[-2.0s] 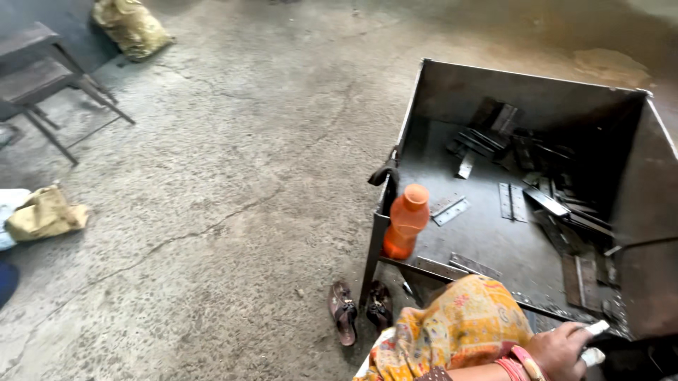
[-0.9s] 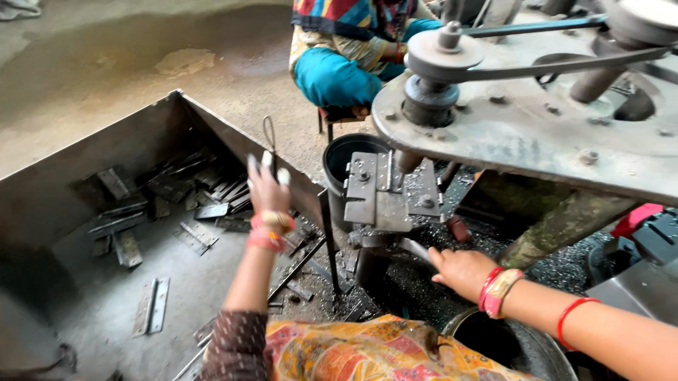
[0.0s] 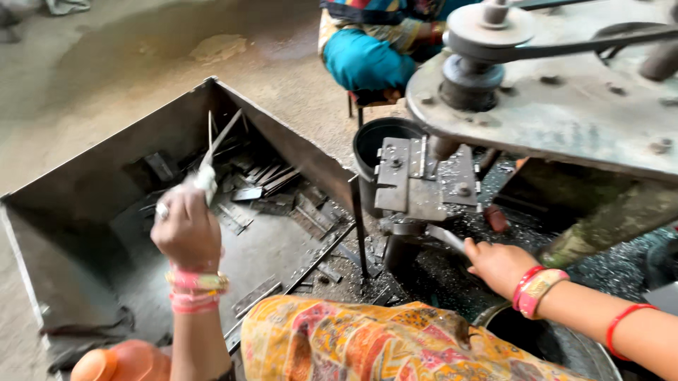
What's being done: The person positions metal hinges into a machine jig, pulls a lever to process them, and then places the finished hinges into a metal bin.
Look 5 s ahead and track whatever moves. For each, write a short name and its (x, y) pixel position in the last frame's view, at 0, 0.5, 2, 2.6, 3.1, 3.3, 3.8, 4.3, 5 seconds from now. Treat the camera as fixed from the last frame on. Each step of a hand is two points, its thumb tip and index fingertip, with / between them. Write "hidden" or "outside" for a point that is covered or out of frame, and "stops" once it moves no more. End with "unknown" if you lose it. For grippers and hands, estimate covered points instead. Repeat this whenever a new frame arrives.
looped metal wire hook: (216, 143) (221, 250) (241, 187) (261, 177) (260, 228) (252, 229) (252, 175) (236, 252) (222, 216)
shiny folded steel hinge: hidden hidden (263, 164) (281, 170) (274, 192) stops
left hand: (200, 199)/(202, 191) (214, 296)/(201, 280) (252, 219)/(253, 218) (264, 209)/(262, 205) (245, 276)/(247, 263) (235, 278)/(239, 265) (249, 199)/(248, 197) (227, 303)/(227, 288) (230, 255)/(230, 255)
right hand: (471, 271)/(468, 242) (491, 260)/(481, 241) (488, 267)/(467, 242) (486, 262)/(468, 239) (483, 259)/(465, 236) stops

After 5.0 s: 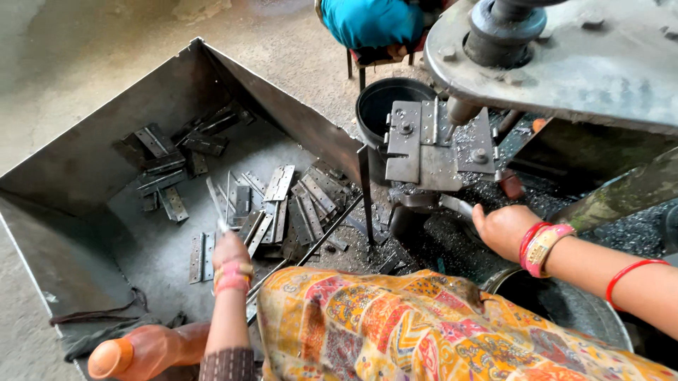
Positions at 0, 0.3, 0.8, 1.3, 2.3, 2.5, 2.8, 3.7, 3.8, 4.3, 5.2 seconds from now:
looped metal wire hook: (219, 203) (213, 266) (264, 157) (309, 116) (313, 103) stops
bent metal machine lever: (458, 205) (457, 204) (452, 213) (448, 206) (450, 200) (451, 200) (451, 201) (450, 203) (449, 204) (443, 204) (436, 212)
steel hinge: hidden hidden hidden hidden hidden hidden hidden (283, 207) (275, 206) (290, 187) (420, 176)
steel hinge: hidden hidden hidden hidden (314, 177) (313, 177) (310, 177) (325, 199) stops
left hand: (232, 242)/(232, 243) (219, 319)/(215, 308) (274, 216)/(265, 197) (259, 121)/(268, 113) (328, 203)/(317, 187) (325, 197)/(318, 185) (312, 205)/(313, 197) (289, 219)/(288, 213) (284, 218)/(280, 209) (291, 207)/(282, 198) (423, 203)/(408, 186)
right hand: (494, 228)/(479, 207) (496, 226)/(479, 205) (489, 253)/(464, 225) (469, 239)/(457, 219) (473, 232)/(465, 208) (474, 232)/(468, 209) (474, 233)/(471, 212) (473, 237)/(470, 213) (472, 236)/(469, 213) (460, 234)/(458, 211) (450, 235)/(452, 234)

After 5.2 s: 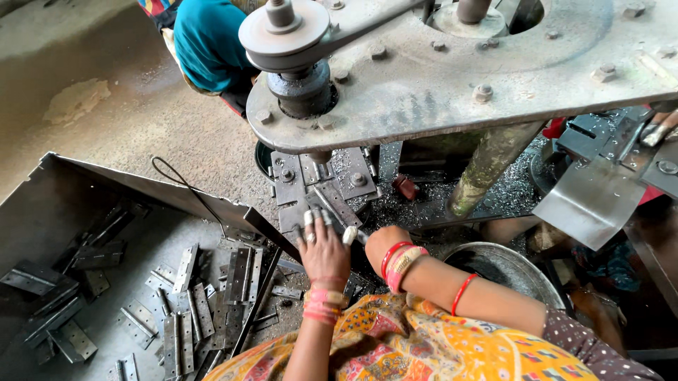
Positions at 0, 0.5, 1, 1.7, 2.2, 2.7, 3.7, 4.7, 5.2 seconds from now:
bent metal machine lever: (361, 236) (366, 236) (363, 237) (367, 244) (371, 253) (374, 257) (375, 253) (365, 248) (370, 254)
steel hinge: (333, 208) (330, 203) (319, 182) (319, 178) (321, 182) (318, 171) (336, 216) (324, 192) (323, 184)
left hand: (344, 234)/(326, 221) (345, 223)/(331, 218) (331, 207)/(321, 200) (331, 205)/(322, 200) (329, 208)/(322, 199) (326, 197)/(322, 190) (333, 237)/(328, 221) (335, 219)/(321, 206) (328, 213)/(321, 202)
right hand: (381, 254)/(383, 252) (385, 249)/(388, 248) (380, 260)/(391, 252) (380, 269)/(394, 260) (385, 279)/(398, 270) (387, 281)/(397, 270) (375, 258)/(383, 231) (379, 277)/(390, 261) (384, 279)/(396, 267)

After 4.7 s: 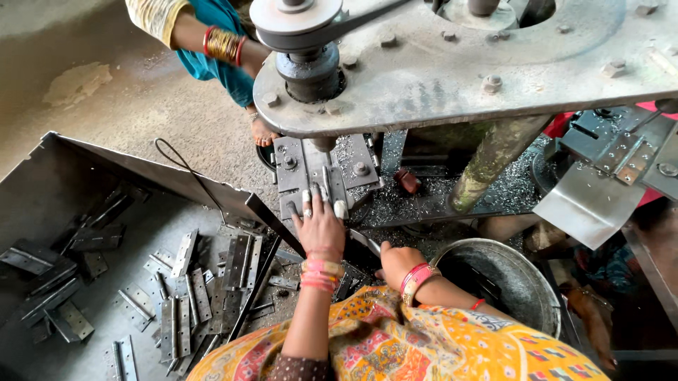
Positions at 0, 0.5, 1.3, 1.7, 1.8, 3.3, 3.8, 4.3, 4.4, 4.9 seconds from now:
steel hinge: (326, 186) (325, 178) (325, 161) (323, 161) (323, 154) hidden hidden hidden hidden hidden
steel hinge: (244, 261) (244, 261) (244, 261) (244, 261) (244, 261) (256, 205) (330, 196) (327, 182) stops
left hand: (337, 213)/(324, 200) (331, 206)/(323, 196) (333, 182)/(325, 173) (332, 184)/(325, 177) (328, 179)/(323, 173) (268, 219)/(243, 202) (344, 223)/(326, 208) (339, 205)/(325, 193) (339, 205)/(326, 196) (335, 198)/(324, 191)

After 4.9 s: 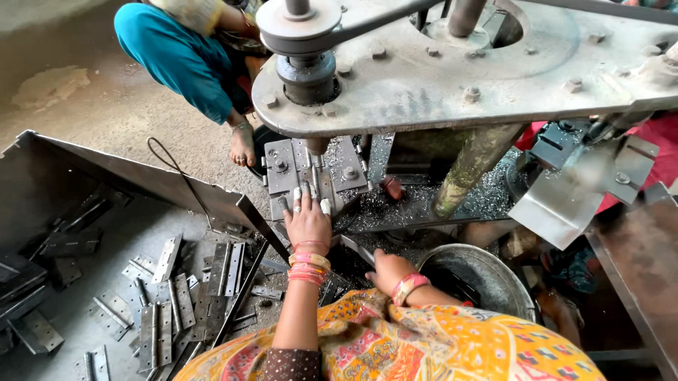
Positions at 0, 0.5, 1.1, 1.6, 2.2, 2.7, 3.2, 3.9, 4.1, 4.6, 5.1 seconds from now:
steel hinge: (316, 184) (318, 184) (315, 164) (316, 172) (312, 170) (312, 163) (306, 168) (302, 188) (299, 195) (312, 186) (312, 178)
left hand: (325, 203)/(313, 196) (326, 211)/(318, 202) (322, 193)/(314, 186) (321, 198)/(314, 191) (320, 200)/(317, 195) (316, 189)/(312, 187) (312, 188)/(307, 187) (308, 206)/(303, 196) (306, 217)/(295, 194) (324, 213)/(312, 205) (318, 208)/(313, 202)
right hand: (369, 273)/(381, 261) (375, 278)/(386, 270) (373, 271)/(386, 261) (370, 266)/(386, 259) (370, 277)/(385, 267) (370, 273)/(385, 263) (372, 272)/(382, 259) (370, 261)/(375, 240) (371, 263)/(375, 242) (371, 275)/(378, 259) (368, 277)/(381, 262)

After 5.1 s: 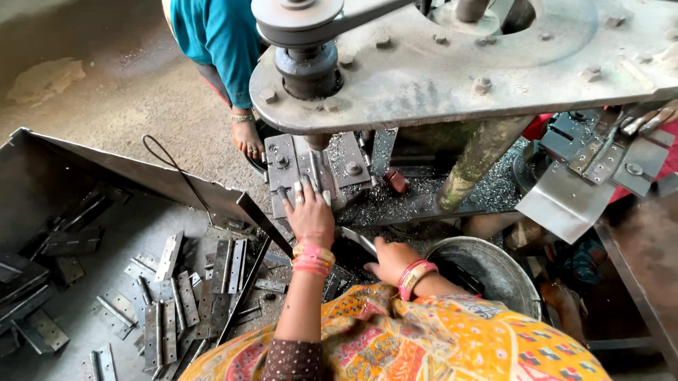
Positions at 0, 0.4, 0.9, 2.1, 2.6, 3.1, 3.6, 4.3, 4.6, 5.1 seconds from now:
steel hinge: (229, 266) (229, 266) (229, 266) (225, 262) (246, 216) (326, 204) (318, 181) (316, 178) (310, 165) (312, 173)
left hand: (320, 202)/(315, 197) (320, 204)/(314, 197) (317, 200)/(313, 192) (226, 277)/(215, 264) (240, 236)/(231, 223) (336, 233)/(319, 217) (328, 213)/(317, 203) (323, 207)/(319, 203) (322, 185)/(315, 181) (324, 197)/(319, 193)

